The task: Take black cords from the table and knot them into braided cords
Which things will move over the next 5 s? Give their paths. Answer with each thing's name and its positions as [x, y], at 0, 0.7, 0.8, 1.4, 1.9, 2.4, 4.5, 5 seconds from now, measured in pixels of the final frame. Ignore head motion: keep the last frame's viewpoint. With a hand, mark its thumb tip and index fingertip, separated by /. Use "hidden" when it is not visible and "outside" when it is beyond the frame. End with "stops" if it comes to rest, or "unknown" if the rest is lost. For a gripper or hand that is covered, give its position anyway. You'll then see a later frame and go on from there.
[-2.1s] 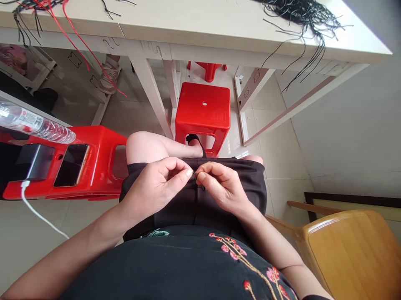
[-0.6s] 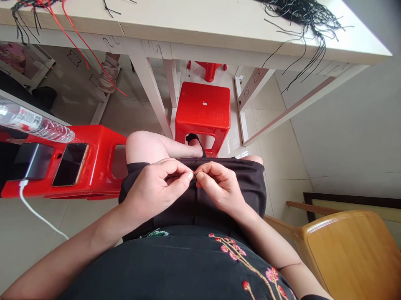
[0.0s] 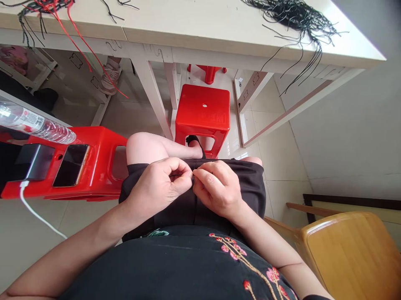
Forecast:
thin black cord: [193, 174] [196, 175] [195, 173] [191, 175] [197, 167] [198, 168] [174, 194] [184, 173]
left hand: [190, 174]/[189, 181] [192, 173]/[196, 176] [191, 174]/[196, 172] [189, 177]/[188, 180] [195, 171]/[195, 165] [195, 174]/[191, 168] [172, 192]/[170, 199] [169, 172]/[170, 181]
right hand: [200, 177]/[192, 177] [196, 176]/[199, 180] [195, 175]/[198, 180] [196, 174]/[193, 177] [195, 176]/[198, 162] [201, 175]/[202, 162] unknown

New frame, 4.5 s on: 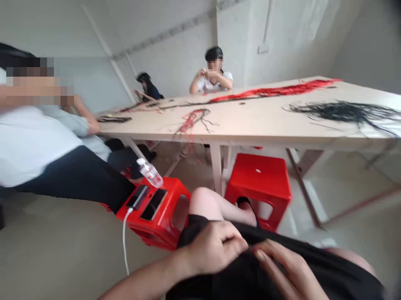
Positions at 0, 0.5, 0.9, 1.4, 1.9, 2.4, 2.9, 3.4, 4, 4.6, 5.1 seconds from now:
thin black cord: [250, 247] [257, 230] [260, 233] [258, 224] [270, 237] [268, 241] [268, 237] [265, 223] [270, 228] [251, 240] [252, 241]
left hand: [250, 244]/[245, 252] [244, 224]/[242, 234] [249, 227]/[243, 241] [240, 211]/[238, 227] [264, 242]/[269, 247] [261, 235]/[260, 244] [261, 234]/[263, 238] [231, 214]/[226, 218] [219, 205]/[213, 211] [251, 236]/[248, 243] [248, 242]/[250, 248]

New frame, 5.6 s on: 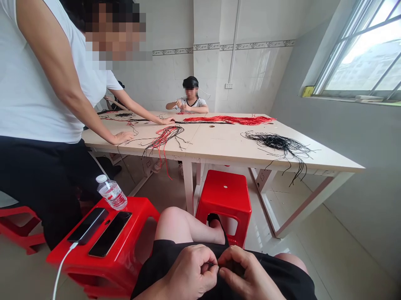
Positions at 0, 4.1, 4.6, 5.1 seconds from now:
thin black cord: [218, 265] [211, 265] [212, 269] [216, 255]

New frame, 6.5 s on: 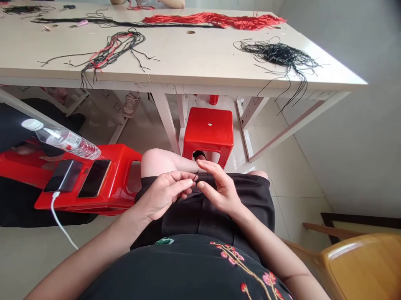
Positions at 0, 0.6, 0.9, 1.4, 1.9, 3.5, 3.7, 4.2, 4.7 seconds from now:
thin black cord: [196, 178] [195, 184] [195, 184] [198, 186] [197, 189] [192, 187] [188, 178] [194, 177] [193, 182]
left hand: [192, 180]/[196, 178] [195, 186]/[194, 178] [193, 184]/[194, 184] [196, 187]/[195, 190] [195, 190]/[194, 192] [187, 184]/[189, 188] [184, 172]/[183, 178] [189, 174]/[188, 174] [193, 177]/[190, 176]
right hand: [200, 184]/[199, 167] [197, 183]/[198, 190] [199, 185]/[195, 182] [200, 186]/[202, 188] [200, 181]/[202, 184] [197, 195]/[196, 191] [194, 183]/[194, 185] [199, 184]/[194, 180] [194, 189]/[192, 187]

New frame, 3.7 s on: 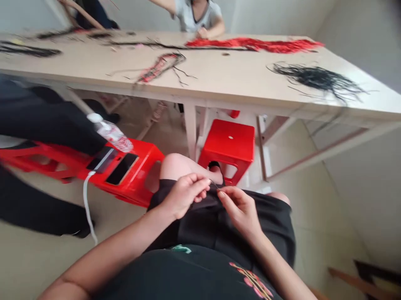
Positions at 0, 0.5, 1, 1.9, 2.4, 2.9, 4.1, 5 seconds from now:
thin black cord: [214, 187] [219, 186] [217, 191] [221, 194] [221, 192] [226, 191] [226, 192] [223, 190]
left hand: [213, 180]/[210, 186] [216, 183]/[213, 183] [218, 186]/[215, 185] [219, 198]/[222, 193] [218, 194]/[219, 191] [224, 202]/[220, 192] [223, 189]/[214, 184] [221, 186]/[216, 182]
right hand: [220, 193]/[218, 195] [223, 194]/[218, 190] [218, 199]/[215, 196] [223, 195]/[223, 202] [226, 195]/[224, 197] [229, 179]/[227, 182] [229, 190]/[226, 191] [225, 189]/[224, 195]

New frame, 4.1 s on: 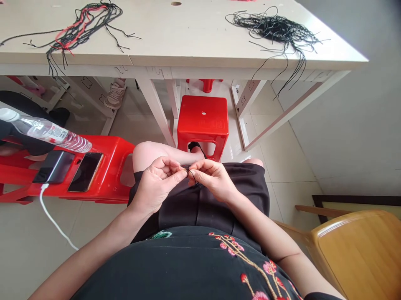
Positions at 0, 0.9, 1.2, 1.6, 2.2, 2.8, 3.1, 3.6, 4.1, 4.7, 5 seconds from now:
thin black cord: [190, 174] [189, 173] [185, 173] [173, 171] [177, 171] [183, 173] [186, 173] [182, 169] [155, 145] [152, 154] [154, 157]
left hand: [187, 172]/[178, 169] [186, 169]/[180, 166] [184, 172]/[180, 171] [173, 169]/[171, 167] [173, 176]/[170, 170] [183, 172]/[176, 169] [186, 170]/[179, 167] [172, 153]/[166, 152] [141, 131]/[135, 131] [145, 146]/[142, 145] [148, 150]/[146, 149]
right hand: [191, 172]/[191, 173] [190, 172]/[191, 177] [186, 171]/[189, 178] [176, 185]/[169, 184] [182, 176]/[176, 177] [186, 175]/[182, 176] [187, 175]/[189, 179] [213, 202]/[220, 209] [225, 173]/[216, 160] [209, 32]/[223, 3] [213, 22]/outside

